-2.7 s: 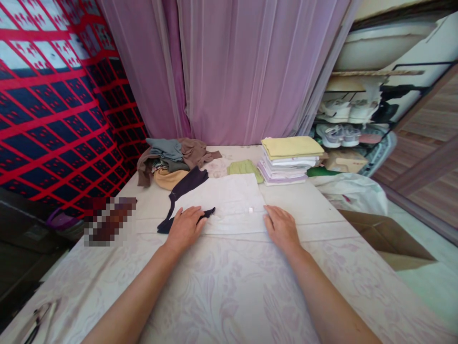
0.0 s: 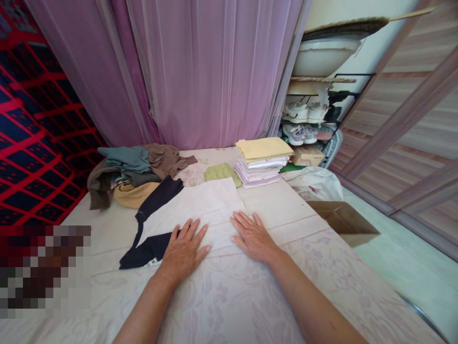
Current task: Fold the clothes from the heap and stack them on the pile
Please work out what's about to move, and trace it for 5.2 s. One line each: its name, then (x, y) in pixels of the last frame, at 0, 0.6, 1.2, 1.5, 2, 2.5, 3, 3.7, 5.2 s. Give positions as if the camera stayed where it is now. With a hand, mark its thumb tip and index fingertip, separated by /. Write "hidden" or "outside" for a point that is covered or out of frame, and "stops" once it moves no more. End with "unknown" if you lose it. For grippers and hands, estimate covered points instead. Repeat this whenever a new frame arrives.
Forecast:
white T-shirt with dark sleeves: (195, 212) (198, 213) (199, 214) (198, 215) (199, 216) (199, 225) (197, 227) (198, 225) (202, 224)
left hand: (209, 247)/(207, 227) (209, 250)/(207, 230) (207, 251)/(206, 243) (161, 265)/(171, 249) (138, 266)/(155, 255) (130, 275)/(148, 266) (171, 253)/(172, 234) (157, 261)/(156, 241) (147, 260)/(147, 244)
right hand: (233, 235)/(230, 218) (249, 243)/(245, 237) (253, 232)/(244, 230) (255, 231)/(246, 229) (258, 235)/(249, 235) (258, 244)/(254, 249) (241, 244)/(237, 228) (239, 243)/(236, 228) (262, 234)/(257, 225)

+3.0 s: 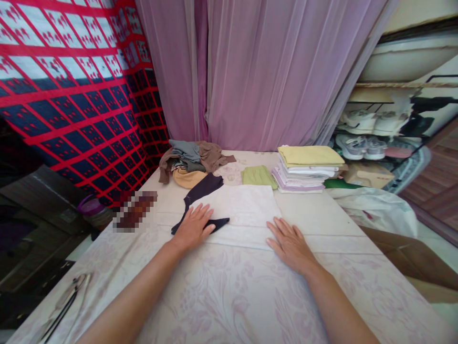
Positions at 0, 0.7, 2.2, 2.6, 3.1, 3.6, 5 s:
white T-shirt with dark sleeves: (230, 213) (231, 212) (235, 212) (234, 213) (232, 216) (234, 219) (234, 221)
left hand: (211, 225)/(212, 211) (200, 227)/(199, 213) (192, 225)/(192, 214) (191, 222)/(192, 215) (183, 197)/(183, 193) (204, 183)/(200, 182) (193, 205)/(198, 208)
right hand: (271, 237)/(267, 224) (269, 237)/(267, 224) (294, 234)/(289, 226) (293, 235)/(290, 226) (284, 212)/(279, 207) (270, 190)/(265, 184) (274, 198)/(267, 196)

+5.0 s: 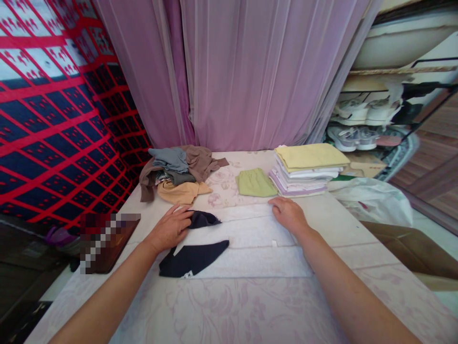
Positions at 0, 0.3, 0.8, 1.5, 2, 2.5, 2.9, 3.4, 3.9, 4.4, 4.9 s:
left hand: (184, 229)/(190, 231) (175, 219)/(182, 223) (180, 217)/(182, 213) (178, 217)/(180, 215) (171, 220)/(179, 220) (203, 233)/(206, 218) (216, 240)/(222, 226) (211, 236)/(218, 234) (210, 226)/(214, 223) (207, 241)/(209, 228) (189, 245)/(199, 236)
right hand: (276, 208)/(268, 204) (270, 207)/(265, 207) (272, 206)/(272, 206) (212, 228)/(204, 225) (216, 237)/(207, 238) (249, 220)/(241, 215) (257, 220)/(251, 212) (256, 218)/(255, 208) (254, 220)/(251, 209) (224, 230)/(221, 231) (209, 239)/(198, 234)

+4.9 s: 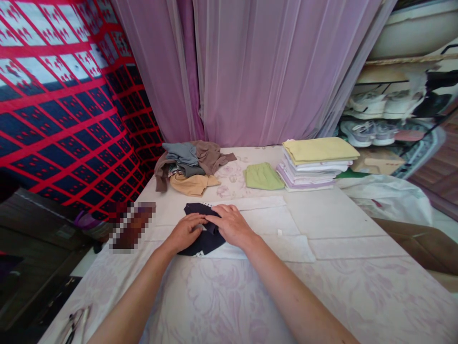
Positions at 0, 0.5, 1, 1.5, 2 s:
left hand: (200, 229)/(208, 223) (201, 216)/(201, 212) (197, 208)/(195, 211) (210, 216)/(212, 205) (209, 214)/(212, 205)
right hand: (218, 224)/(208, 220) (220, 213)/(220, 205) (227, 210)/(231, 200) (213, 221)/(214, 208) (221, 222)/(219, 211)

